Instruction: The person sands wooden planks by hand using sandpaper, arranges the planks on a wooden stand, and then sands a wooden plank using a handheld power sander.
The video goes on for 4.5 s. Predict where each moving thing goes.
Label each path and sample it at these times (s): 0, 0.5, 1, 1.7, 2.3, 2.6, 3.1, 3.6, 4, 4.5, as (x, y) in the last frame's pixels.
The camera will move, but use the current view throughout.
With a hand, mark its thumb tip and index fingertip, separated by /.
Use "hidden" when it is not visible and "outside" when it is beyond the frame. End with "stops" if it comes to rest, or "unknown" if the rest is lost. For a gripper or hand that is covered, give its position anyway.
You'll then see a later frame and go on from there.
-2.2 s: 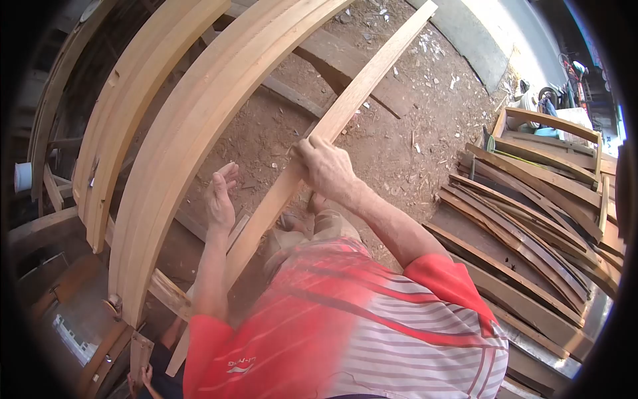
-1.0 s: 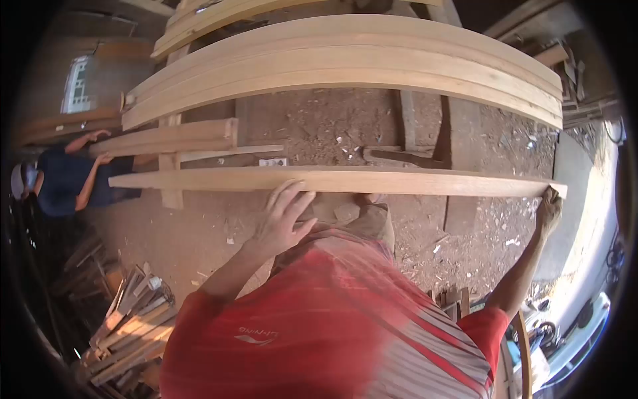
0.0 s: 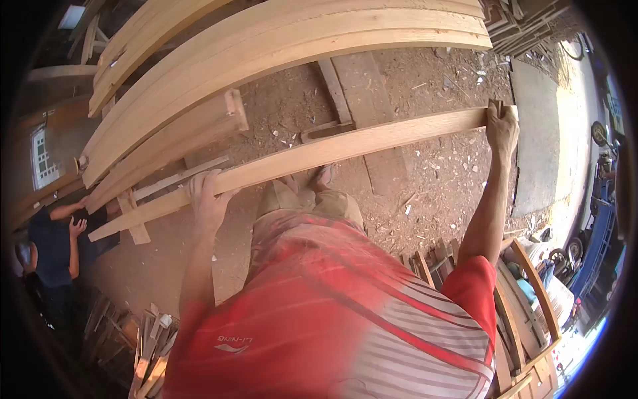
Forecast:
long notched wooden plank: (311, 155) (242, 176) (202, 190) (189, 192) (201, 187) (205, 187) (200, 191) (223, 188) (253, 190) (263, 201)
sandpaper block: (496, 107) (333, 147) (304, 152) (249, 153) (237, 167) (234, 169) (234, 168) (229, 170) (233, 144) (238, 134)
left hand: (236, 190)/(219, 170) (221, 208)/(200, 194) (146, 213)/(162, 204) (147, 224)/(156, 197) (156, 215)/(167, 188) (163, 207)/(170, 184) (163, 202)/(167, 191) (185, 193)/(177, 193) (192, 197)/(186, 195) (174, 207)/(177, 202)
right hand: (492, 102)/(499, 111) (327, 148)/(339, 144) (294, 149)/(317, 140) (249, 163)/(252, 148) (245, 188)/(230, 166) (243, 189)/(227, 166) (238, 190)/(231, 165) (228, 188)/(230, 161) (227, 156)/(238, 140) (236, 146)/(242, 128)

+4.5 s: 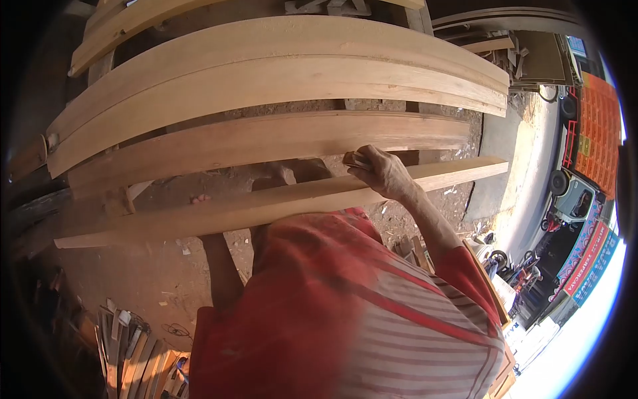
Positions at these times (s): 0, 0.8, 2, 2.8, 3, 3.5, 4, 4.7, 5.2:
long notched wooden plank: (284, 202) (218, 214) (218, 214) (218, 214) (218, 214) (218, 214) (218, 214) (196, 180) (193, 186)
sandpaper block: (355, 160) (233, 7) (249, 5) (253, 14) (259, 14) (254, 14) (285, 163) (321, 195) (326, 209)
pair of wide pale planks: (279, 65) (279, 65) (176, 82) (176, 92) (180, 91) (180, 89) (186, 83) stops
left hand: (186, 209)/(191, 203) (150, 274)/(155, 264) (100, 83)/(91, 82) (99, 96)/(90, 95) (102, 94)/(93, 93) (103, 93)/(92, 89) (133, 251)/(149, 251) (178, 199)/(184, 185) (144, 223)/(149, 197)
right hand: (353, 171)/(361, 154) (226, 14)/(233, 5) (242, 10)/(248, 4) (243, 20)/(253, 11) (248, 23)/(262, 13) (243, 22)/(253, 14) (282, 180)/(289, 160) (317, 215)/(316, 193) (323, 226)/(329, 208)

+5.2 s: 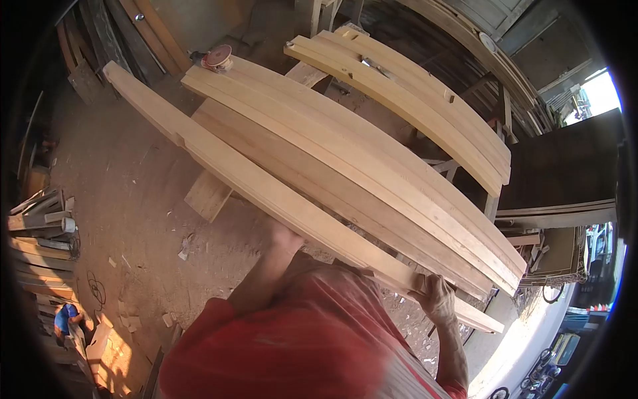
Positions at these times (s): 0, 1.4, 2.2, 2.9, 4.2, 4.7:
long notched wooden plank: (304, 216) (404, 145) (418, 143) stops
sandpaper block: (423, 281) (483, 163) (488, 155) (427, 284) (421, 277) (351, 342)
left hand: (265, 199)/(290, 189) (399, 122)/(391, 131) (371, 152)/(355, 150) (299, 198)/(301, 211) (292, 195)/(296, 202) (313, 313)/(312, 307)
right hand: (410, 295)/(428, 280) (483, 159)/(481, 165) (484, 160)/(487, 160) (434, 279)/(423, 283) (422, 268)/(416, 274) (346, 342)/(343, 341)

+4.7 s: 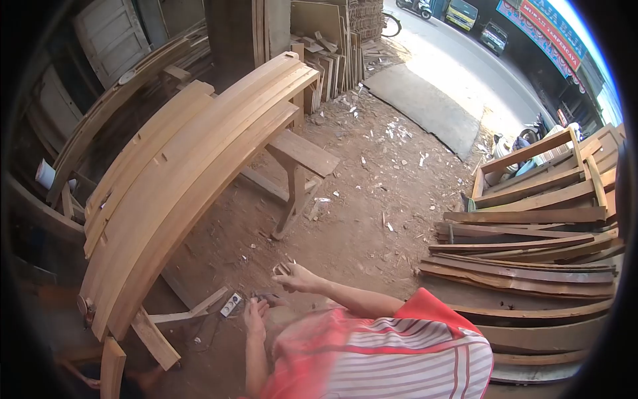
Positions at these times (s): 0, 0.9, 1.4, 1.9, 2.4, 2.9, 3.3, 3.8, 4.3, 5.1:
sandpaper block: (284, 269) (336, 305) (387, 259) (300, 156) (221, 122) (212, 119) stops
reddish-brown wooden plank: (113, 369) (113, 369) (113, 369) (113, 369) (113, 369) (113, 369) (113, 369) (113, 369) (113, 369) (148, 276)
left hand: (249, 300)/(256, 299) (338, 299)/(339, 286) (386, 251)/(384, 241) (290, 150)/(284, 147) (213, 118)/(209, 123) (228, 113)/(229, 115) (299, 277)/(296, 285) (315, 309)/(313, 317) (286, 348)/(287, 351) (294, 382)/(298, 381)
right hand: (274, 276)/(281, 278) (344, 297)/(330, 309) (392, 262)/(380, 268) (394, 267)/(398, 270) (391, 254)/(395, 263) (382, 217)/(387, 225) (371, 198)/(376, 201) (356, 205)/(362, 207) (322, 239)/(331, 242) (213, 220)/(220, 220)

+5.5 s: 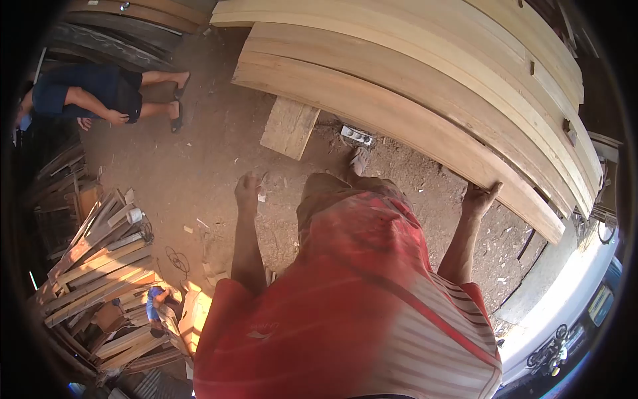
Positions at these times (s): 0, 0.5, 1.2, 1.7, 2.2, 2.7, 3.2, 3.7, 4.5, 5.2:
reddish-brown wooden plank: (409, 122) (398, 122) (389, 119) (399, 126) (385, 150) (388, 150) (387, 150) (370, 148) (364, 146) (417, 154)
left hand: (252, 174)/(254, 173) (220, 56)/(229, 65) (250, 45)/(253, 59) (234, 52)/(244, 62) (220, 83)/(236, 79) (218, 81)/(236, 76) (216, 82)/(234, 76) (222, 83)/(237, 77) (223, 79)/(238, 79) (219, 79)/(239, 79)
right hand: (503, 184)/(497, 170) (478, 181)/(466, 184) (439, 158)/(420, 151) (439, 167)/(423, 157) (448, 189)/(437, 166) (457, 184)/(444, 176) (457, 186)/(445, 175) (457, 189)/(447, 177) (458, 183)/(446, 170) (458, 173)/(447, 165)

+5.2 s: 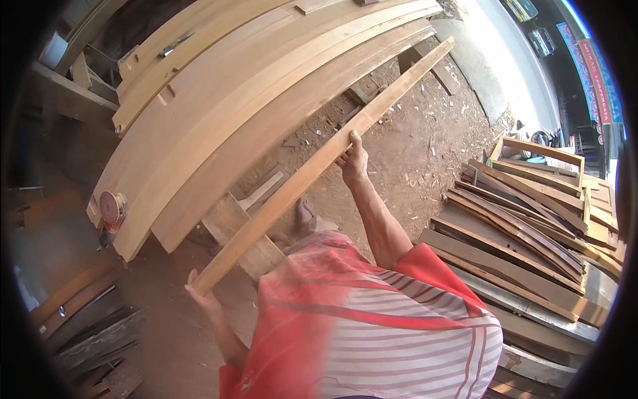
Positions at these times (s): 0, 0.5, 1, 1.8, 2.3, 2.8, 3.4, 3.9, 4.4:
reddish-brown wooden plank: (324, 158) (323, 155) (304, 189) (313, 187) stops
red handheld power sander: (112, 217) (112, 217) (112, 217) (112, 217) (112, 217) (116, 215) (110, 280) (223, 358) (258, 370)
left hand: (184, 287)/(191, 271) (180, 290)/(189, 272) (186, 283)/(190, 270) (193, 311)/(198, 310) (113, 252)/(105, 245) (120, 230)/(110, 212) (117, 292)/(116, 282) (228, 383)/(224, 366) (258, 387)/(262, 370)
right hand: (355, 133)/(344, 137) (355, 134)/(346, 136) (359, 146)/(354, 142) (308, 261)/(311, 266) (295, 279)/(300, 281) (264, 337)/(272, 338) (188, 314)/(201, 302) (231, 357)/(225, 339) (276, 378)/(260, 360)

